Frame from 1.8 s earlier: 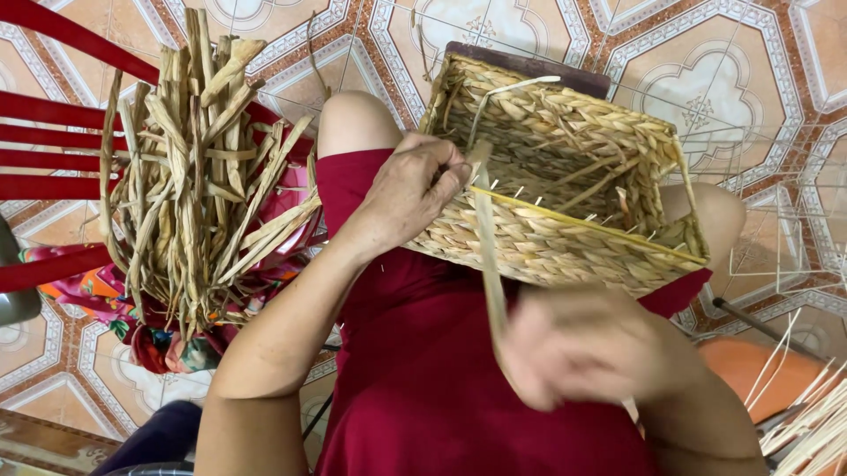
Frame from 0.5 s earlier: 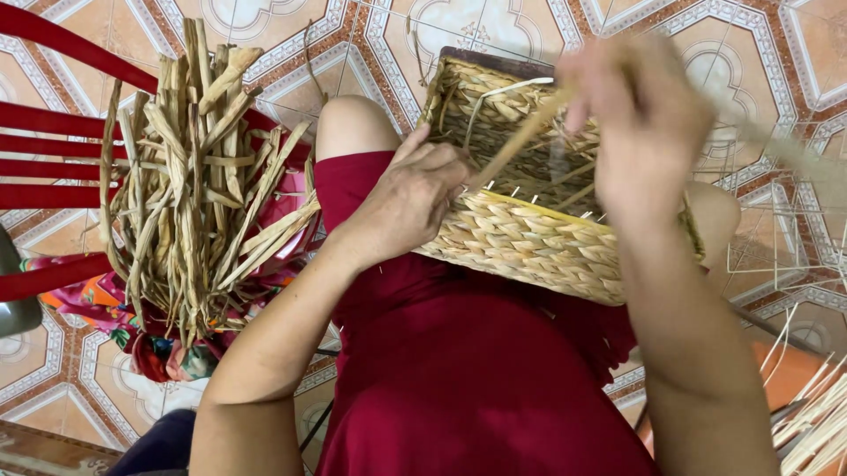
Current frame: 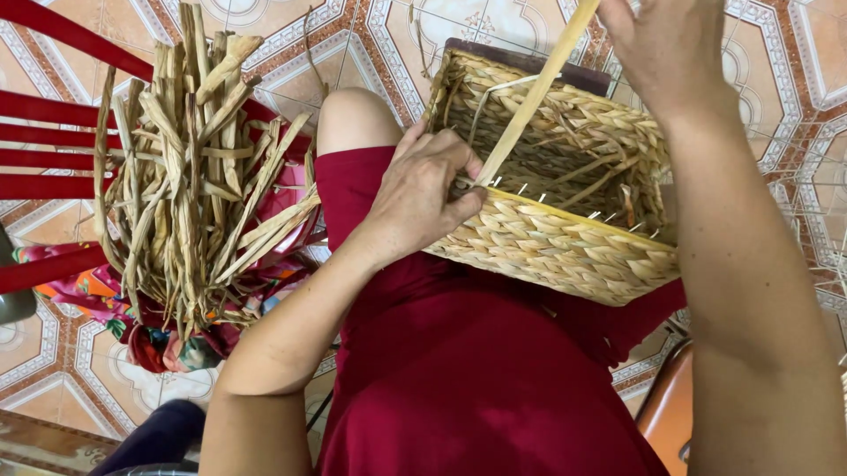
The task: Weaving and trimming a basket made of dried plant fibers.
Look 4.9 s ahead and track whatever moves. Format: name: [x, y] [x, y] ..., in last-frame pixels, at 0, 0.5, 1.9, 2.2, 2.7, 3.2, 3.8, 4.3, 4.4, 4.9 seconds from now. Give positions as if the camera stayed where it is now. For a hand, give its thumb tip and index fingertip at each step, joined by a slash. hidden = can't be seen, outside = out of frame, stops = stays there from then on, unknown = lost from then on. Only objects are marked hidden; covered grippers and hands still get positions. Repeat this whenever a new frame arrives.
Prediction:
rectangular woven basket: [549, 178] [553, 178] [570, 189] [569, 188] [570, 174] [563, 180] stops
flat dried fiber strip: [544, 87] [526, 78] [483, 252] [471, 334] [613, 324] [556, 54] [533, 64] [560, 66] [554, 70] [530, 93]
left hand: [478, 194]/[468, 183] [475, 199]/[468, 176] [485, 180]/[470, 181] [485, 176]/[468, 181] [484, 197]/[494, 185] [493, 184]/[482, 180] [485, 161]/[474, 187] [488, 190]/[480, 184] [494, 198]/[480, 185] [487, 203]/[479, 179]

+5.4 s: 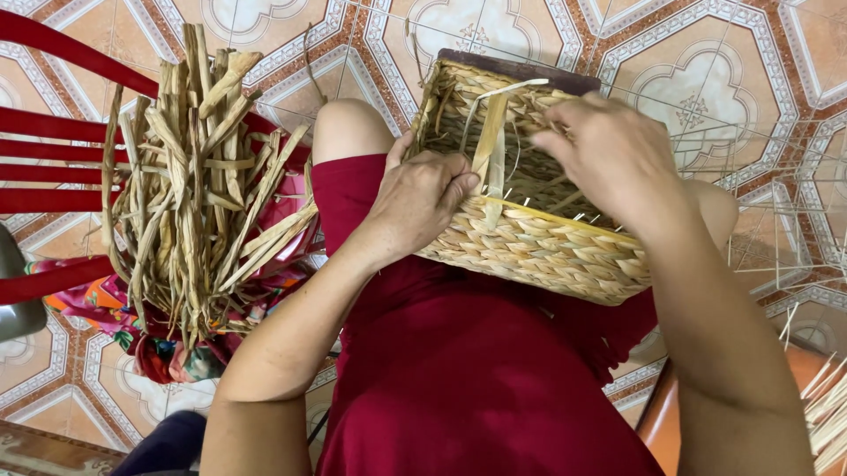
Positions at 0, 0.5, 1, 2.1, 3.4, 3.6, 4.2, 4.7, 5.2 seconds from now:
flat dried fiber strip: [495, 126] [505, 266] [610, 324] [545, 97] [503, 144] [520, 141] [491, 310] [533, 247] [565, 118]
left hand: [476, 179]/[464, 193] [476, 170]/[463, 186] [477, 179]/[468, 177] [485, 202]/[478, 194] [485, 211]/[484, 188] [492, 192]/[483, 188] [492, 185]/[484, 163] [488, 208]/[495, 196] [499, 200]/[487, 193]
right hand: [520, 152]/[536, 149] [533, 316]/[528, 309] [539, 281]/[537, 265] [590, 32]/[565, 26] [496, 158]/[489, 169] [534, 167]/[543, 158] [530, 327]/[512, 315] [548, 298]/[539, 283] [528, 136]/[544, 110]

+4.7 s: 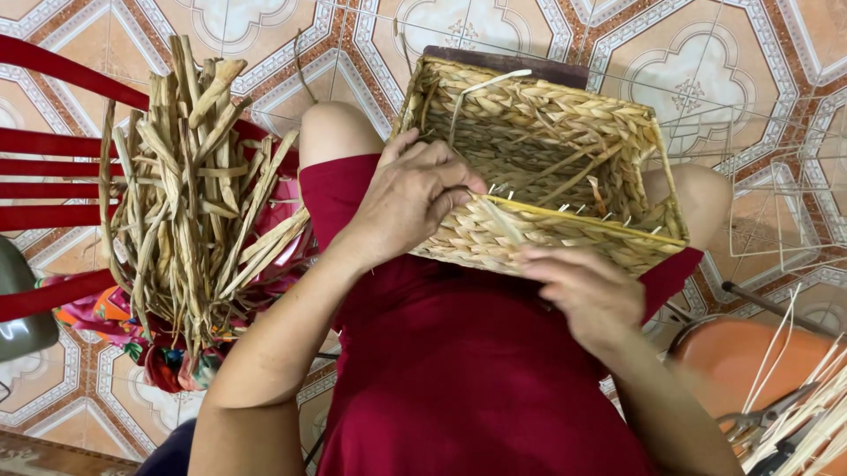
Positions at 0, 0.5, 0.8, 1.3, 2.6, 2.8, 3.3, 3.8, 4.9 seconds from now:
flat dried fiber strip: [519, 241] [535, 110] [502, 86] [531, 123] [494, 150] [511, 268] [636, 257] [557, 240] [512, 130]
left hand: [473, 204]/[480, 192] [484, 196]/[472, 190] [474, 172]/[467, 185] [493, 206]/[487, 185] [472, 173]/[465, 189] [474, 171]/[465, 187] [480, 184]/[475, 183] [473, 204]/[489, 197] [487, 209]/[480, 183]
right hand: [536, 291]/[527, 276] [501, 130]/[513, 103] [532, 30]/[518, 15] [544, 103]/[525, 110] [487, 230]/[497, 218] [545, 339]/[541, 330] [554, 246]/[554, 240] [517, 190]/[510, 184] [519, 103]/[501, 117]

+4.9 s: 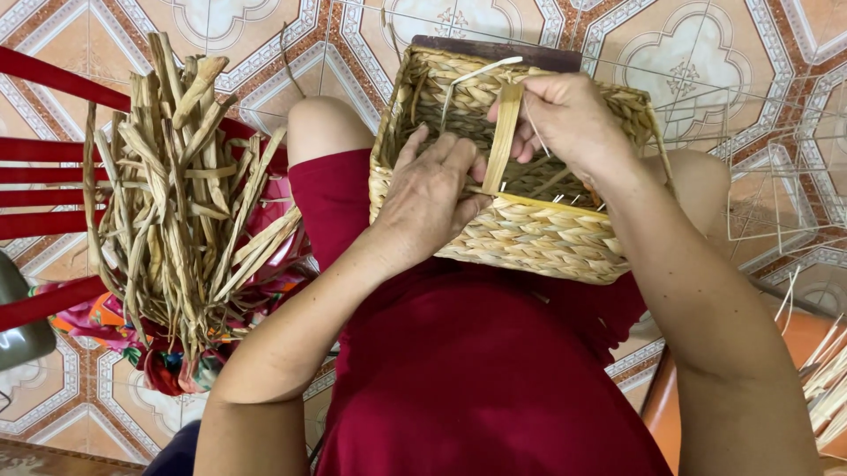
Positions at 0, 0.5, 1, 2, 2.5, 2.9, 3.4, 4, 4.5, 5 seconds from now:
rectangular woven basket: [516, 167] [520, 169] [524, 168] [524, 171] [521, 177] [521, 173] [515, 172] [519, 170] [514, 185] [504, 197]
flat dried fiber strip: [506, 122] [504, 140] [500, 160] [538, 265] [522, 67] [545, 127] [514, 152] [498, 160] [490, 173] [492, 279]
left hand: [482, 203]/[474, 178] [483, 208]/[478, 176] [488, 183]/[475, 190] [481, 202]/[495, 193] [498, 183]/[486, 191] [497, 190]/[489, 188] [499, 213]/[485, 192] [482, 178]/[476, 197] [490, 193]/[472, 197] [481, 202]/[474, 208]
right hand: [513, 94]/[495, 109] [507, 114]/[492, 131] [498, 218]/[508, 200] [536, 271]/[530, 261] [522, 64]/outside [570, 100]/[559, 100] [519, 135]/[507, 140] [534, 190]/[536, 169] [511, 233]/[510, 226] [509, 260]/[491, 245]

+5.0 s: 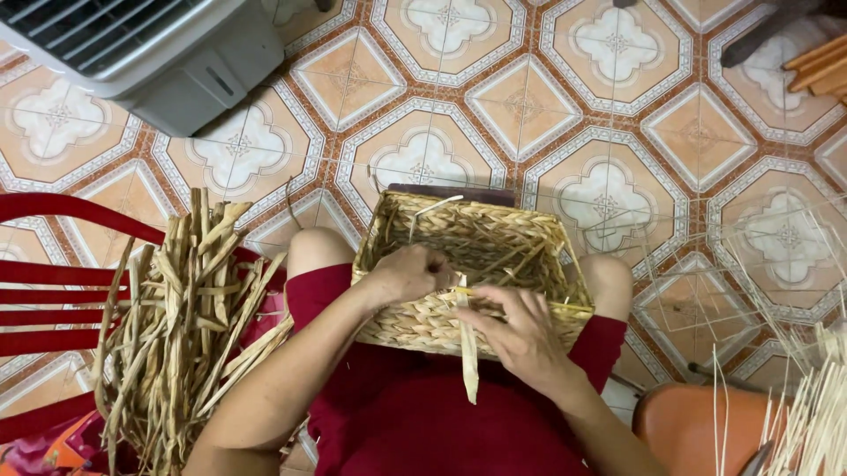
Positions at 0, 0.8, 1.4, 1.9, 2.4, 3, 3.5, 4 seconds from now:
rectangular woven basket: [472, 275] [479, 248] [471, 252] stops
flat dried fiber strip: [468, 344] [517, 304] [492, 210] [478, 244] [471, 250] [470, 268] [525, 305] [513, 234]
left hand: [454, 279]/[450, 286] [459, 278]/[462, 271] [459, 273]/[454, 275] [454, 290]/[452, 274] [455, 289]/[452, 263] [464, 274]/[454, 276] [465, 276]/[460, 269] [485, 273]/[475, 274]
right hand: [481, 325]/[464, 310] [503, 281]/[497, 283] [496, 215]/[488, 201] [490, 224]/[480, 222] [474, 233]/[465, 236] [479, 296]/[480, 278] [569, 325]/[577, 321] [540, 207]/[529, 182]

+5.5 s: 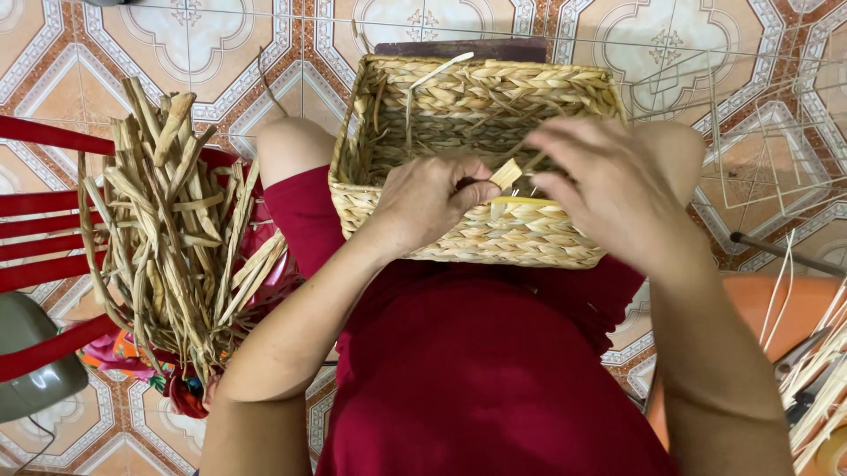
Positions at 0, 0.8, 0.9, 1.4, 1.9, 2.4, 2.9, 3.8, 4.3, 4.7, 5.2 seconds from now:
flat dried fiber strip: [506, 176] [550, 206] [541, 168] [520, 154] [526, 169] [518, 173] [516, 177] [537, 212] [520, 156] [525, 148] [519, 147]
left hand: [497, 195]/[489, 191] [501, 223]/[495, 199] [509, 218]/[497, 195] [501, 194]/[492, 186] [519, 213]/[505, 191] [503, 214]/[492, 191] [507, 203]/[493, 194] [494, 196]/[487, 192] [505, 196]/[501, 199] [518, 192]/[509, 188] [515, 193]/[500, 190]
right hand: [526, 189]/[530, 169] [616, 189]/[620, 192] [584, 138]/[588, 142] [530, 127]/[523, 125] [540, 158]/[528, 152] [520, 168]/[516, 157] [525, 177]/[518, 174] [571, 238]/[580, 235] [533, 121]/[539, 114] [539, 190]/[539, 180] [554, 172]/[545, 179]

